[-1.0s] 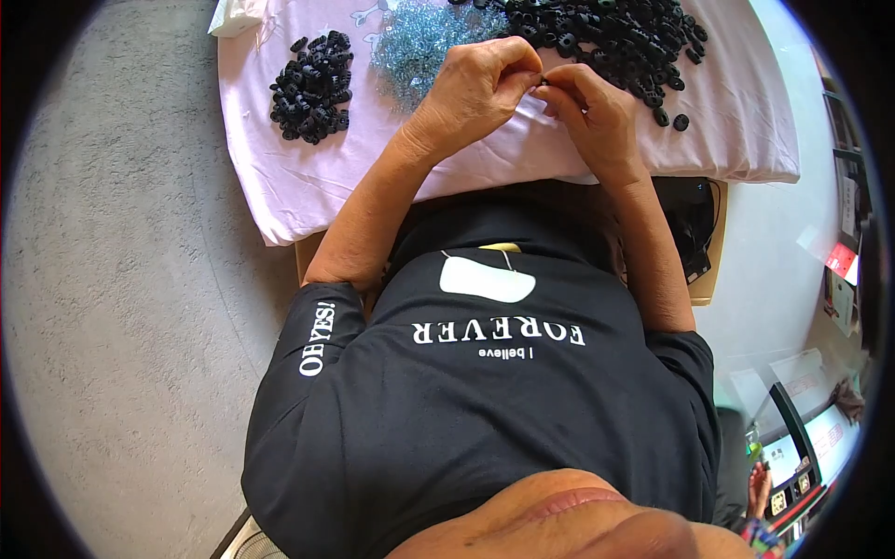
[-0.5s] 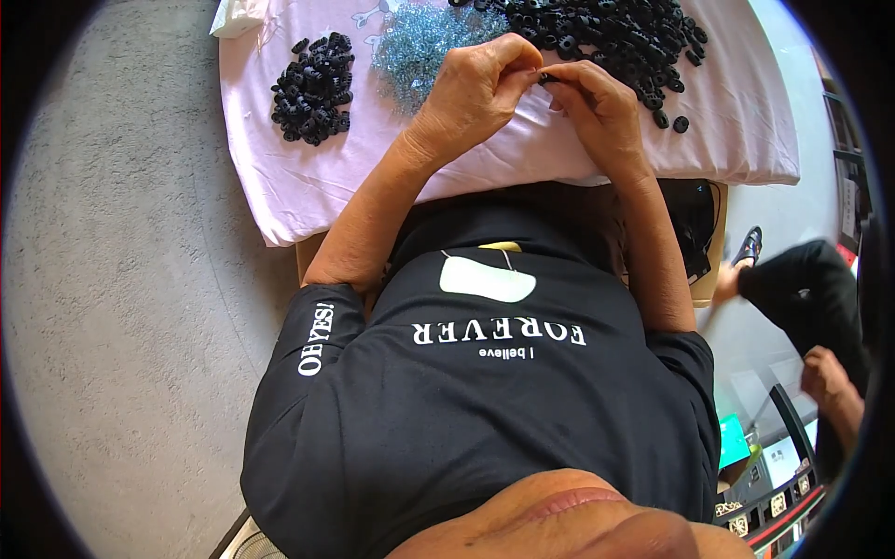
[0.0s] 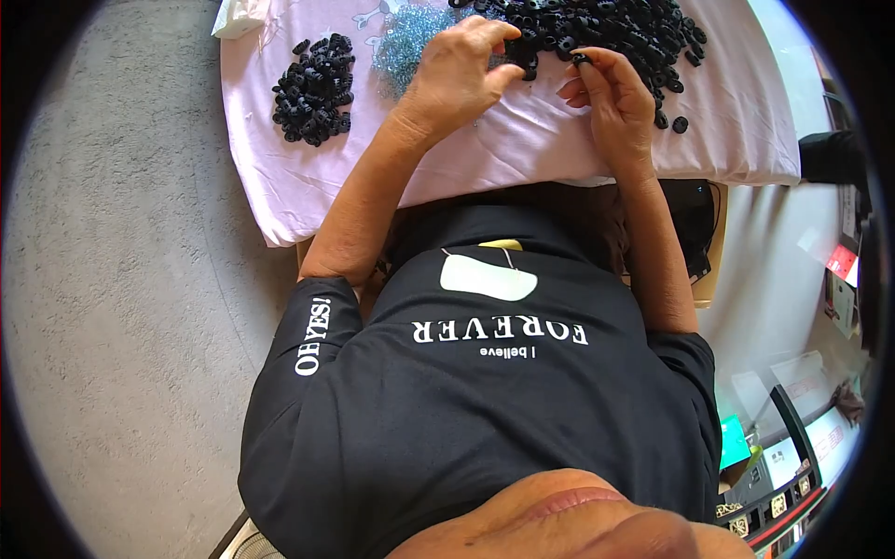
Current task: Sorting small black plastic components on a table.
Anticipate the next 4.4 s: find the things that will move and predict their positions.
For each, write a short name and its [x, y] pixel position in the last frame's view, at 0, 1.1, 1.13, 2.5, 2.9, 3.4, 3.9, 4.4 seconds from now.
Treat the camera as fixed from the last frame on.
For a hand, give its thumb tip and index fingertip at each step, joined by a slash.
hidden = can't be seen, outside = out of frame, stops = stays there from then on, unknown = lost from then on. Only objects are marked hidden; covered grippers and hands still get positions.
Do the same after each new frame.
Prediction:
black plastic cord-lock housing: [579, 59] [602, 52] [602, 52] [597, 52] [594, 55] [584, 59] [577, 65] [571, 69]
small black plastic insert: hidden hidden hidden [545, 47] [551, 45] [577, 56] [571, 62] [567, 66]
left hand: [515, 64]/[516, 35] [539, 49]/[540, 44] [540, 55]/[541, 46] [544, 51]/[544, 42] [548, 44]/[549, 40] [568, 54]/[571, 47] [562, 57]/[569, 55] [558, 63]/[560, 59]
right hand: [580, 67]/[572, 53] [603, 59]/[598, 46] [603, 59]/[597, 46] [600, 60]/[594, 45] [598, 61]/[588, 44] [591, 64]/[584, 51] [582, 68]/[576, 57] [576, 73]/[570, 63]

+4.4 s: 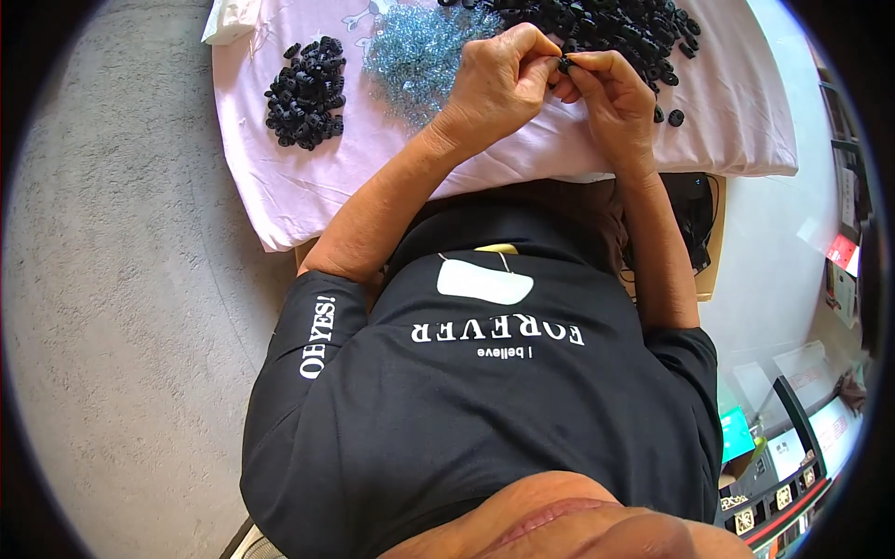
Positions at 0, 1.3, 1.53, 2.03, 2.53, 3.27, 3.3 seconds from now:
black plastic cord-lock housing: [565, 64] [560, 78] [434, 17] hidden hidden hidden hidden
black plastic cord-lock housing: hidden hidden [521, 72] [521, 72] [521, 70] [538, 70] [540, 69]
left hand: [552, 59]/[554, 55] [567, 94]/[572, 67] [446, 25]/[437, 7] [360, 37]/[359, 25] [521, 77]/[522, 65] [525, 68]/[532, 57] [526, 67]/[533, 57]
right hand: [570, 69]/[564, 59] [570, 68]/[558, 45] [585, 61]/[573, 47] [614, 53]/[607, 46] [556, 70]/[569, 46] [545, 83]/[545, 64] [544, 83]/[544, 62]

